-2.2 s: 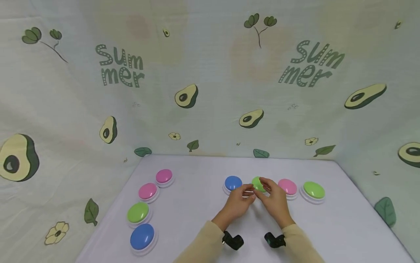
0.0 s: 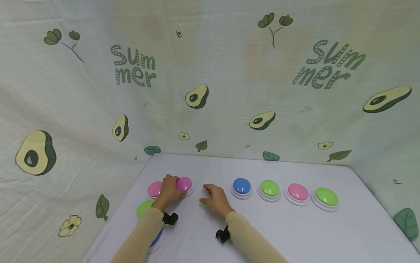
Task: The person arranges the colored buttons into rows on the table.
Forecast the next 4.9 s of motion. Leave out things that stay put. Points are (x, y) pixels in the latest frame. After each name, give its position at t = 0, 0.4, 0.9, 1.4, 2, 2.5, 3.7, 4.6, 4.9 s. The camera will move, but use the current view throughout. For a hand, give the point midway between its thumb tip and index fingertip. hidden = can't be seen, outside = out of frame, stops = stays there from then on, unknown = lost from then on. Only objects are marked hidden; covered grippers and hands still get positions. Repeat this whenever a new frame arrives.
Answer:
magenta-pink button with white base: (184, 185) (193, 191) (196, 193) (206, 194) (223, 203) (238, 212) stops
left hand: (182, 188) (190, 194) (194, 196) (203, 197) (221, 206) (237, 215) (240, 216) (198, 203) (170, 191)
right hand: (202, 196) (201, 195) (201, 196) (211, 197) (229, 208) (244, 217) (247, 217) (235, 207) (223, 206)

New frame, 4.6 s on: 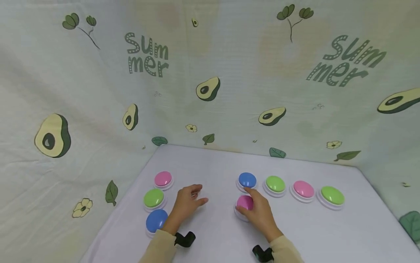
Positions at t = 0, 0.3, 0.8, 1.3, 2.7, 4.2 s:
pink button with white base: (163, 180) (163, 180) (163, 180) (164, 180) (194, 192) (247, 201)
left hand: (205, 196) (178, 182) (156, 182) (161, 186) (190, 195) (245, 204)
right hand: (242, 201) (230, 199) (211, 200) (192, 202) (199, 194) (254, 204)

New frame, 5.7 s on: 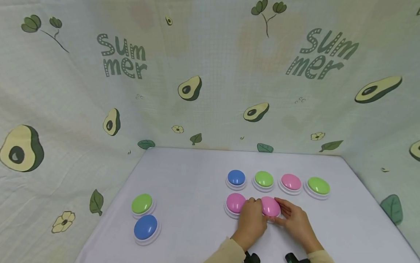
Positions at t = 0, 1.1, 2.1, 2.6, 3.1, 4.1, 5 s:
green button with white base: (142, 205) (142, 205) (142, 205) (141, 203) (155, 199) (172, 199) (198, 194)
left hand: (267, 215) (264, 217) (152, 203) (136, 212) (150, 208) (166, 205) (194, 201)
right hand: (275, 212) (273, 207) (197, 196) (176, 205) (172, 205) (177, 202) (204, 197)

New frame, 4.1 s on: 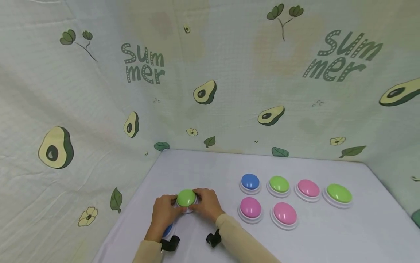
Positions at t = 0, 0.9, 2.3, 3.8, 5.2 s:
green button with white base: (186, 199) (212, 196) (301, 206) (318, 216) (316, 216)
left hand: (181, 206) (208, 202) (298, 211) (323, 231) (286, 237)
right hand: (191, 203) (218, 199) (310, 213) (328, 221) (317, 209)

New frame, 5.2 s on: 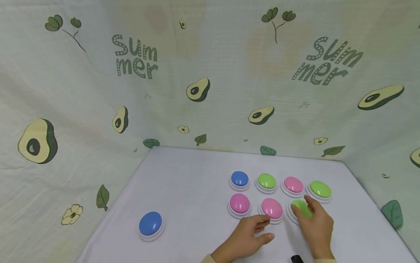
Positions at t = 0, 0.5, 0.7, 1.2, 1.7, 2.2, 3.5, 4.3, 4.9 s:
blue button with white base: (151, 225) (151, 225) (151, 225) (151, 224) (154, 223) (166, 214) (220, 193) (286, 196) (334, 208)
left hand: (275, 230) (203, 206) (177, 206) (150, 225) (151, 229) (161, 221) (216, 197) (284, 198) (336, 215)
right hand: (303, 204) (232, 194) (211, 198) (183, 209) (174, 216) (171, 217) (226, 195) (295, 200) (343, 212)

